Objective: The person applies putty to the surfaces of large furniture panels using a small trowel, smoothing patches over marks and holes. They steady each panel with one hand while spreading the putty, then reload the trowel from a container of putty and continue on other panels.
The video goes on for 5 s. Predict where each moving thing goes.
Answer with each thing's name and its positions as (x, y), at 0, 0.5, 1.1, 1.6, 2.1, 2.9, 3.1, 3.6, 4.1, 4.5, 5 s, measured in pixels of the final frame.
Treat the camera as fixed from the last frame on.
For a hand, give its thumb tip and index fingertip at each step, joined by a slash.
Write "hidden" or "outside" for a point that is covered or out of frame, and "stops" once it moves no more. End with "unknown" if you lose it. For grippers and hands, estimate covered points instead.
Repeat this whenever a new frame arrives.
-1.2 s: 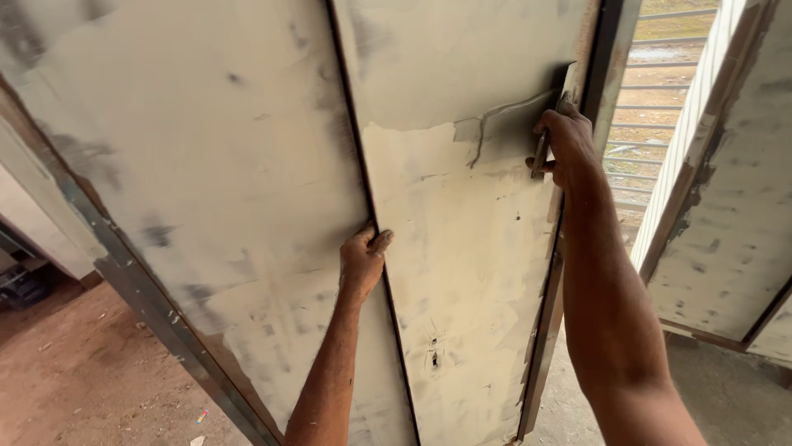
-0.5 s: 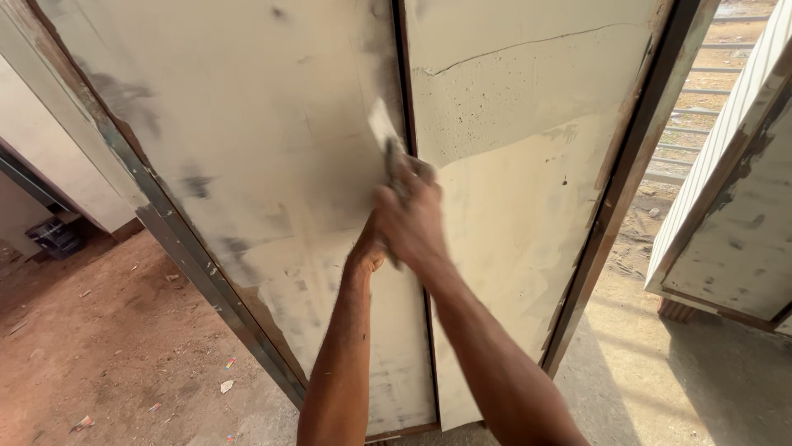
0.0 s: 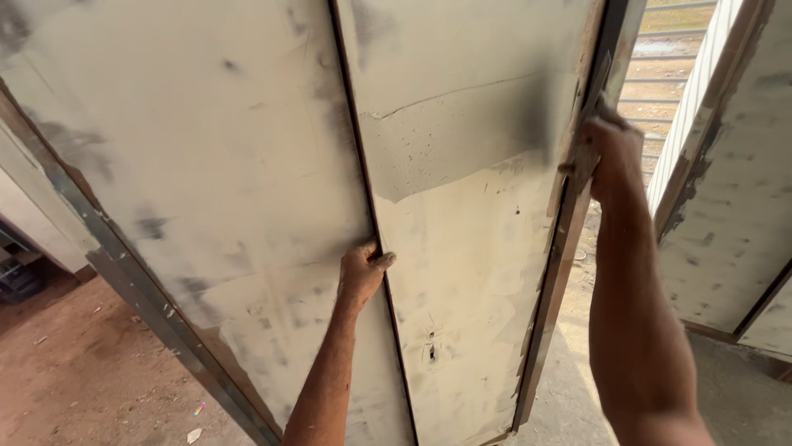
small metal putty trowel: (589, 136) (510, 109) (416, 237) (520, 96) (574, 74) (380, 156) (388, 230) (560, 193) (416, 227) (398, 293) (573, 168)
left hand: (394, 255)/(389, 244) (395, 257)/(392, 249) (395, 261)/(390, 242) (391, 261)/(383, 241) (389, 259)/(382, 241) (399, 264)/(391, 248) (399, 262)/(393, 247) (358, 99)/(346, 89) (345, 95)/(334, 75) (357, 104)/(339, 81) (341, 106)/(327, 78)
right hand: (581, 138)/(581, 123) (506, 116)/(500, 108) (415, 246)/(414, 211) (506, 163)/(486, 118) (565, 73)/(566, 52) (382, 171)/(381, 131) (396, 242)/(388, 208) (544, 208)/(557, 171) (391, 235)/(424, 212) (389, 311)/(405, 271) (564, 194)/(561, 182)

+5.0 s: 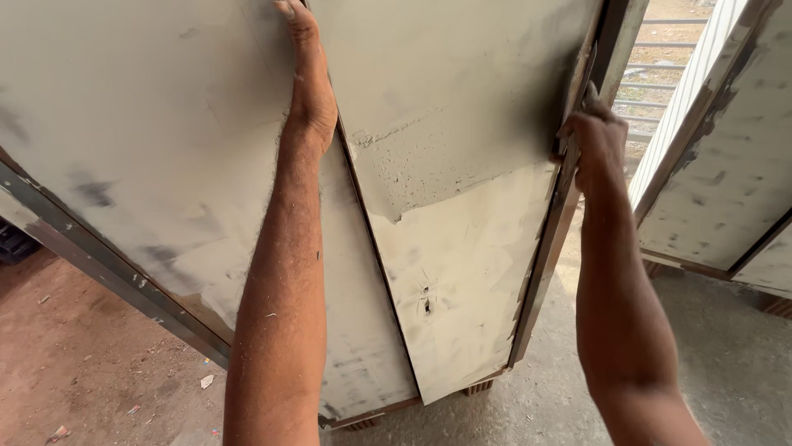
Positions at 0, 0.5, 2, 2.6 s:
small metal putty trowel: (579, 102) (422, 172) (523, 225) (436, 248)
left hand: (296, 32)/outside (328, 33)/(315, 10) (288, 118)/(269, 104) (301, 121)/(292, 98)
right hand: (567, 132)/(564, 118) (414, 188)/(422, 163) (514, 233)/(525, 208) (417, 259)/(437, 238)

